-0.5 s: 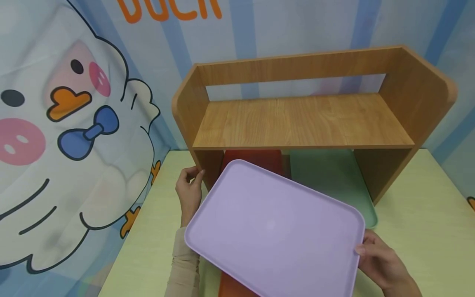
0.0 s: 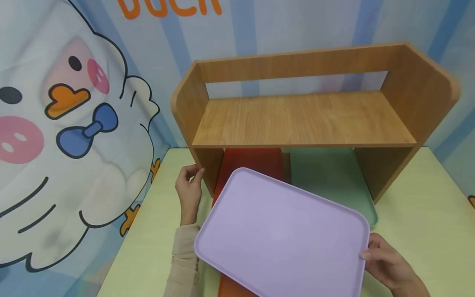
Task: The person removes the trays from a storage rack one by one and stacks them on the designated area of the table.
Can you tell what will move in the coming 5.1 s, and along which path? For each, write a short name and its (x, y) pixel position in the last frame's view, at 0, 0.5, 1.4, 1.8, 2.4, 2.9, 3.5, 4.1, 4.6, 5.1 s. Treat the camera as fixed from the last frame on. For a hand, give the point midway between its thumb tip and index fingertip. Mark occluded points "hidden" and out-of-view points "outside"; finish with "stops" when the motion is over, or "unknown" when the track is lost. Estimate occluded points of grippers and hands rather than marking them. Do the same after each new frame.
purple plastic tray: (282, 239) (289, 244) (296, 253) (292, 257) (288, 263) (286, 264) (286, 265) stops
right hand: (350, 243) (355, 246) (359, 250) unknown

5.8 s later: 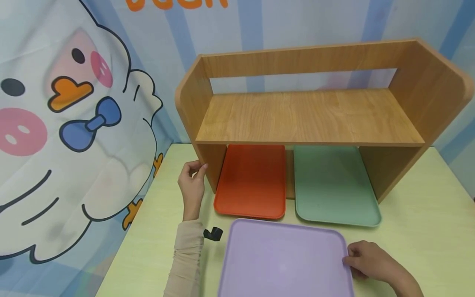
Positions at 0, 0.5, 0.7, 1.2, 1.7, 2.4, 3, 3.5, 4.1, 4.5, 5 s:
right hand: (339, 255) (337, 255) (337, 255) (337, 248) (343, 234) (347, 227) (344, 222) (341, 218) stops

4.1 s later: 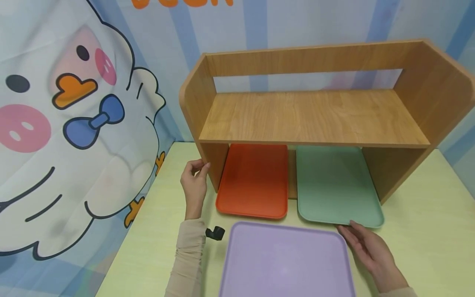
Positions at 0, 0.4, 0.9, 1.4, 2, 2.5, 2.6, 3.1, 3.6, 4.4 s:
green plastic tray: (335, 178) (335, 178) (335, 178) (336, 178) (338, 178) (336, 179) (335, 179) (329, 182) (322, 188) (307, 198)
right hand: (343, 217) (342, 216) (342, 217) (346, 218) (350, 218) (351, 220) (351, 220) (350, 221) (347, 223) (340, 229)

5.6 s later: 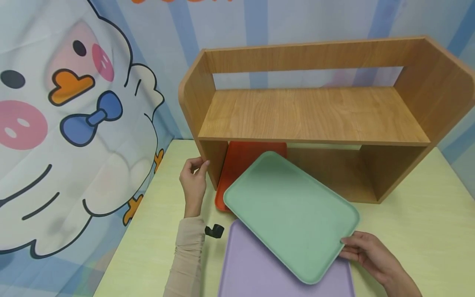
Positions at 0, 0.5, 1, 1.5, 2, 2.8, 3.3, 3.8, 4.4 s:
green plastic tray: (291, 214) (287, 226) (284, 234) (284, 240) (285, 245) (287, 253) (287, 258) (288, 260) (288, 263)
right hand: (332, 234) (332, 238) (334, 243) (337, 245) (339, 246) (338, 249) (339, 251) unknown

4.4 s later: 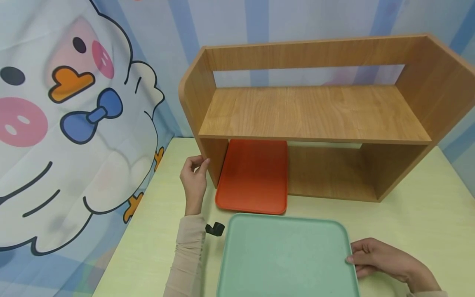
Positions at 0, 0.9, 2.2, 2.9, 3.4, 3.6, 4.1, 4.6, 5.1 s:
right hand: (336, 250) (341, 254) (340, 223) (332, 204) (320, 199) (315, 198) (308, 196) (300, 196) (295, 195)

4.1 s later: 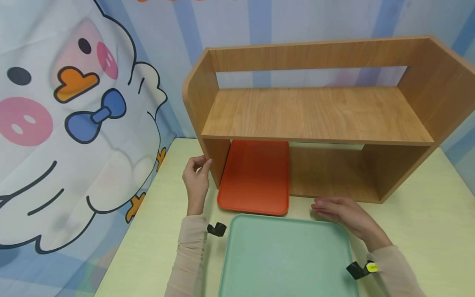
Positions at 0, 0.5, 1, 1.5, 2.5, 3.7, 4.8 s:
right hand: (310, 197) (302, 196) (297, 196) (289, 197) (280, 203) (280, 201) (285, 194)

